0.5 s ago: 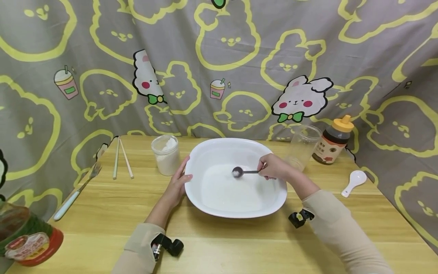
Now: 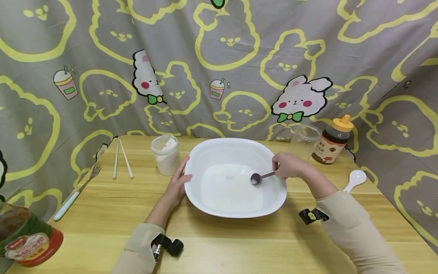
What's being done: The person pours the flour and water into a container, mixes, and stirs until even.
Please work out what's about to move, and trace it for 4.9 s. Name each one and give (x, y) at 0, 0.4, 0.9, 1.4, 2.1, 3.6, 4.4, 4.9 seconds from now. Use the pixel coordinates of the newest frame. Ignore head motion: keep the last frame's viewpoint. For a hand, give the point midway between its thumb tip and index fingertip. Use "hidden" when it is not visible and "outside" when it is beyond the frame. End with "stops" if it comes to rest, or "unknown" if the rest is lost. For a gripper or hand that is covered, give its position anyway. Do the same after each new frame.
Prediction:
dark brown long-handled spoon: (266, 176) (259, 167) (238, 173) (256, 175) (235, 169) (248, 168) (257, 172) (240, 175)
right hand: (279, 174) (270, 169) (250, 176) (268, 176) (246, 171) (260, 171) (270, 172) (253, 176)

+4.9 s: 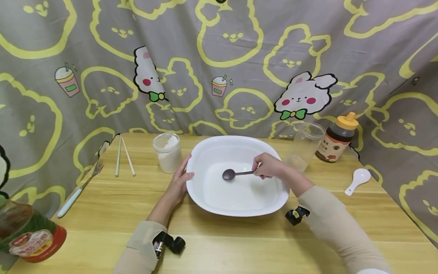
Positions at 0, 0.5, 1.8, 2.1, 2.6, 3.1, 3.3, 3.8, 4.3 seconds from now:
dark brown long-handled spoon: (242, 174) (257, 165) (255, 175) (256, 166) (233, 177) (256, 177) (259, 169) (243, 176) (254, 166)
right hand: (256, 174) (268, 167) (269, 173) (268, 167) (245, 180) (270, 176) (271, 171) (257, 176) (265, 168)

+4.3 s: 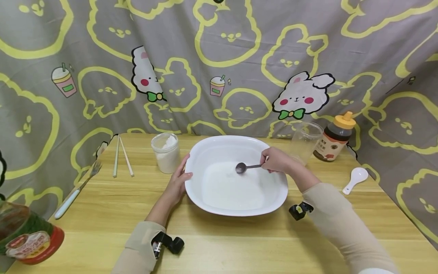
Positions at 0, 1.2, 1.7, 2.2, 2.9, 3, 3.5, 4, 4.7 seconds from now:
dark brown long-handled spoon: (253, 166) (248, 165) (224, 181) (254, 187) (255, 163) (248, 163) (236, 187) (264, 180) (233, 171)
right hand: (264, 168) (258, 167) (236, 182) (269, 181) (265, 164) (258, 165) (251, 184) (279, 170) (246, 171)

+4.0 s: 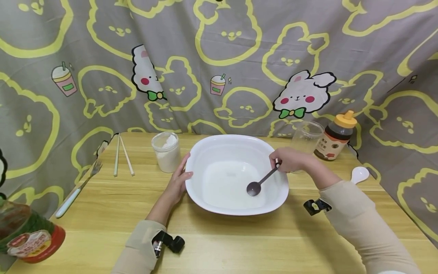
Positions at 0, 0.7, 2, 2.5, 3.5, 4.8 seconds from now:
dark brown long-handled spoon: (264, 179) (234, 170) (256, 162) (237, 170) (248, 176) (246, 175)
right hand: (280, 170) (247, 170) (266, 163) (249, 171) (262, 175) (261, 175)

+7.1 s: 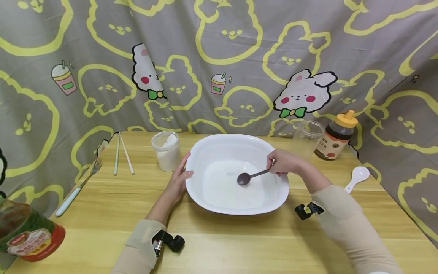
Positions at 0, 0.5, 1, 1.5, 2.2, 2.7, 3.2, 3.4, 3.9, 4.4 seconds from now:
dark brown long-handled spoon: (257, 174) (242, 175) (258, 168) (245, 173) (244, 173) (247, 165) (252, 177) (255, 168) (238, 186) (252, 166)
right hand: (271, 172) (257, 175) (270, 168) (258, 173) (259, 172) (259, 167) (267, 173) (268, 167) (254, 182) (265, 166)

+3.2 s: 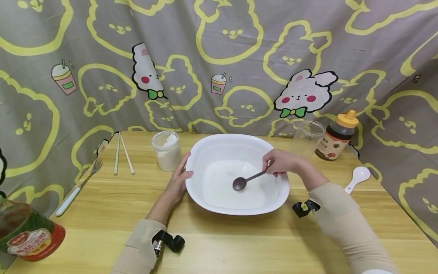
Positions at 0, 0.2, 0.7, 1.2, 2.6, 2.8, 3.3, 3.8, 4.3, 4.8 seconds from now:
dark brown long-handled spoon: (253, 177) (255, 168) (239, 186) (252, 166) (237, 176) (248, 180) (245, 164) (227, 187) (260, 182) (247, 165)
right hand: (267, 173) (268, 167) (255, 182) (266, 166) (252, 175) (263, 177) (257, 165) (241, 185) (274, 177) (258, 167)

